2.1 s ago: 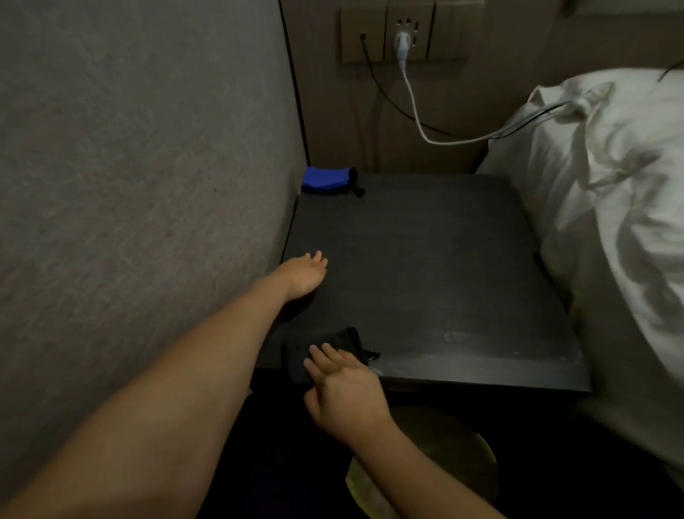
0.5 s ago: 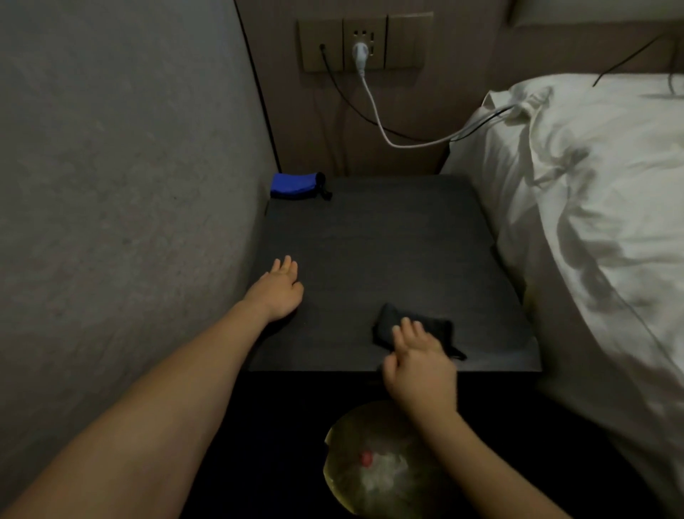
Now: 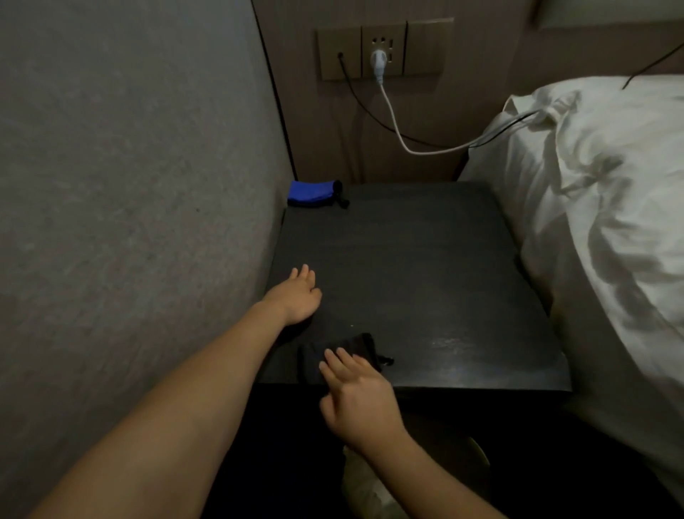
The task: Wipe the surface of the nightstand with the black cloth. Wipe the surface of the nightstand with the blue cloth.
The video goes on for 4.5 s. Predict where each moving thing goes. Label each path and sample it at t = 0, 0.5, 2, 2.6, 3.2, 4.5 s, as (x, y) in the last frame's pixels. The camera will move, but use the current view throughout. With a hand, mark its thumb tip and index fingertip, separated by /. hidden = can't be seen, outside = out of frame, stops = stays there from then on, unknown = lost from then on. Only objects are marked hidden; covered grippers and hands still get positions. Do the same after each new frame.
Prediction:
black cloth: (339, 354) (528, 366) (544, 330) (395, 240) (373, 191) (309, 188)
blue cloth with black trim: (314, 193) (314, 193) (314, 193) (314, 193) (310, 204) (336, 207)
left hand: (316, 287)/(308, 268) (319, 292)/(308, 269) (313, 283)/(309, 267) (318, 219)/(310, 196) (324, 218)/(319, 197) (365, 230)/(358, 216)
right hand: (327, 401)/(319, 382) (521, 402)/(510, 384) (530, 361)/(526, 342) (381, 276)/(382, 270) (361, 202)/(361, 188) (344, 196)/(339, 194)

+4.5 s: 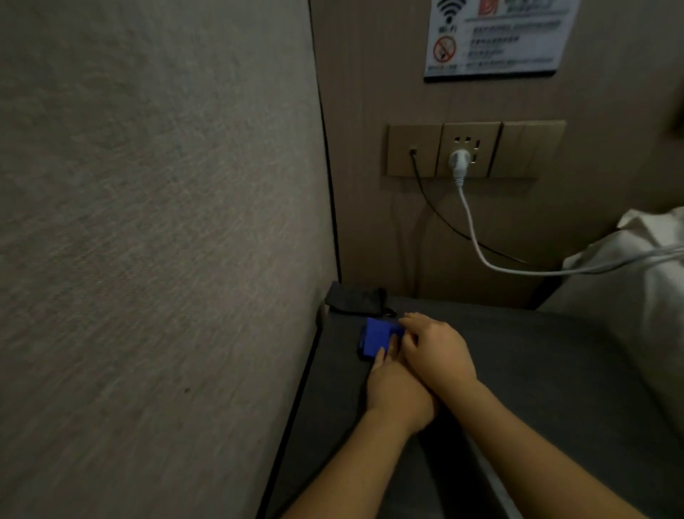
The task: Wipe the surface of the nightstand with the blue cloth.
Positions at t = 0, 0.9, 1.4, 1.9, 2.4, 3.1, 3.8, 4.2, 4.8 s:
blue cloth with black trim: (391, 338) (463, 318) (425, 306) (488, 313) (596, 337) (391, 340) (340, 336) (459, 357) (629, 393)
left hand: (432, 380)/(419, 350) (360, 381)/(352, 339) (359, 380)/(352, 338) (357, 378)/(353, 339) (359, 377)/(351, 340) (365, 405)/(357, 357) (371, 415)/(366, 404) (372, 429)/(364, 378) (373, 428)/(363, 379)
right hand: (406, 328)/(398, 320) (437, 330)/(447, 309) (414, 325)/(409, 300) (476, 326)/(469, 304) (571, 354)/(574, 327) (370, 364)/(373, 332) (324, 355)/(325, 337) (446, 370)/(438, 348) (615, 411)/(602, 387)

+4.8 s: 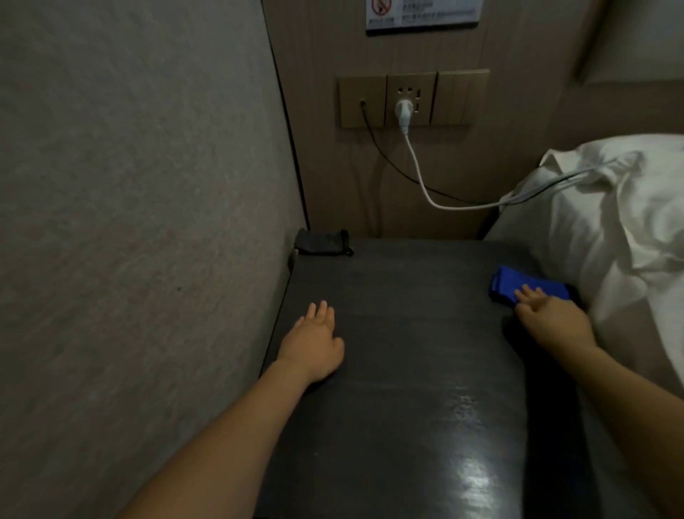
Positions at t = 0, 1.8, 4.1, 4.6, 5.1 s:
blue cloth with black trim: (531, 289) (342, 287) (309, 314) (508, 314) (551, 338)
left hand: (336, 334)/(328, 301) (333, 339)/(326, 302) (331, 382)/(321, 369) (335, 372)/(326, 334) (315, 312)/(312, 296)
right hand: (520, 304)/(516, 290) (339, 303)/(329, 284) (307, 341)/(296, 316) (510, 335)/(488, 308) (537, 363)/(525, 330)

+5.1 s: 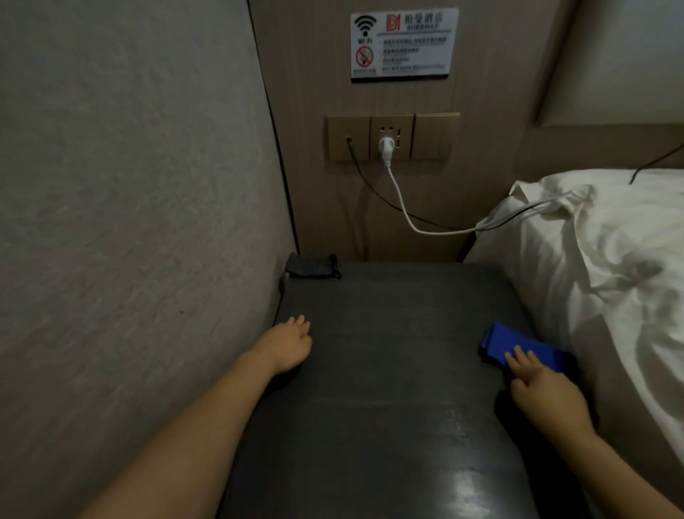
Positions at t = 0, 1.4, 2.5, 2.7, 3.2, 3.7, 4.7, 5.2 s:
blue cloth with black trim: (525, 352) (301, 363) (534, 384) (465, 383) (315, 376) (286, 392) (553, 413) (409, 417)
left hand: (306, 332)/(303, 317) (305, 320)/(300, 318) (317, 356)/(307, 324) (308, 342)/(305, 324) (301, 330)/(297, 319) (302, 333)/(299, 319) (316, 373)/(306, 340) (301, 344)/(292, 335)
right hand: (513, 376)/(502, 345) (287, 432)/(281, 409) (511, 405)/(507, 364) (450, 431)/(441, 409) (290, 443)/(298, 412) (259, 464)/(254, 430) (532, 435)/(522, 390) (390, 478)/(386, 460)

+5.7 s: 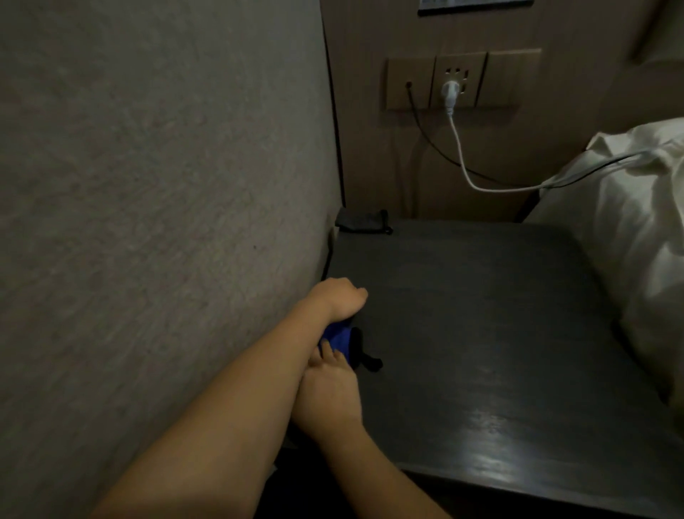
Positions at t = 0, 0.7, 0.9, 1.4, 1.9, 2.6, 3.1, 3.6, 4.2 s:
blue cloth with black trim: (333, 344) (474, 377) (577, 386) (642, 401) (533, 388) (335, 353) (359, 379) (610, 395) (633, 445)
left hand: (360, 288)/(345, 298) (365, 316)/(359, 291) (371, 317)/(358, 292) (366, 310)/(359, 292) (371, 319)/(359, 293) (360, 295)/(349, 287) (351, 296)/(347, 285) (374, 324)/(359, 292) (376, 345)/(360, 315)
right hand: (284, 403)/(297, 384) (468, 460)/(449, 424) (572, 476)/(552, 424) (630, 436)/(614, 383) (501, 435)/(504, 398) (299, 406)/(301, 393) (340, 471)/(334, 423) (610, 482)/(591, 432) (594, 477)/(589, 415)

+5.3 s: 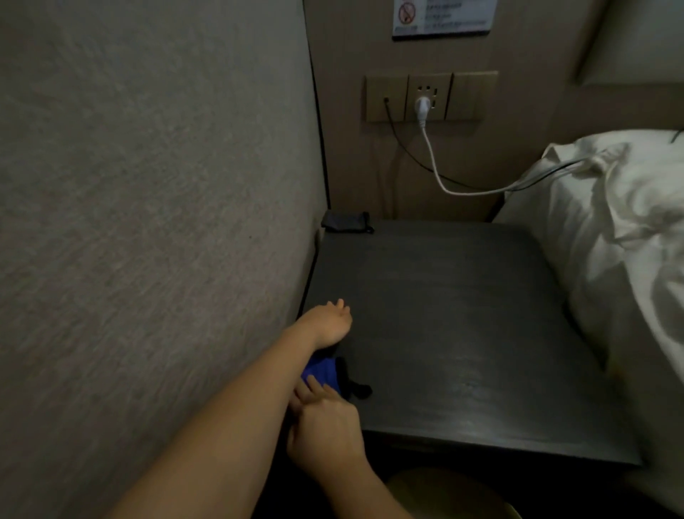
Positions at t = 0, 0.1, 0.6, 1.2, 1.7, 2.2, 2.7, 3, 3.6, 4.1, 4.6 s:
blue cloth with black trim: (320, 377) (326, 384) (583, 400) (570, 416) (349, 396) (318, 385) (376, 413) (501, 415) (553, 370) (504, 334) (380, 302)
left hand: (340, 309)/(336, 299) (346, 314)/(342, 301) (353, 328)/(345, 303) (353, 331)/(345, 304) (340, 314)/(337, 299) (342, 318)/(342, 302) (352, 331)/(345, 305) (364, 343)/(345, 309) (502, 405)/(496, 350) (489, 363)/(478, 321) (371, 331)/(361, 294)
right hand: (284, 446)/(278, 422) (307, 461)/(298, 428) (575, 481)/(557, 444) (530, 444)/(536, 404) (316, 493)/(323, 444) (262, 446)/(273, 432) (352, 467)/(343, 439) (488, 446)/(477, 426) (527, 378)/(523, 346) (505, 395)/(494, 374) (383, 320)/(372, 291)

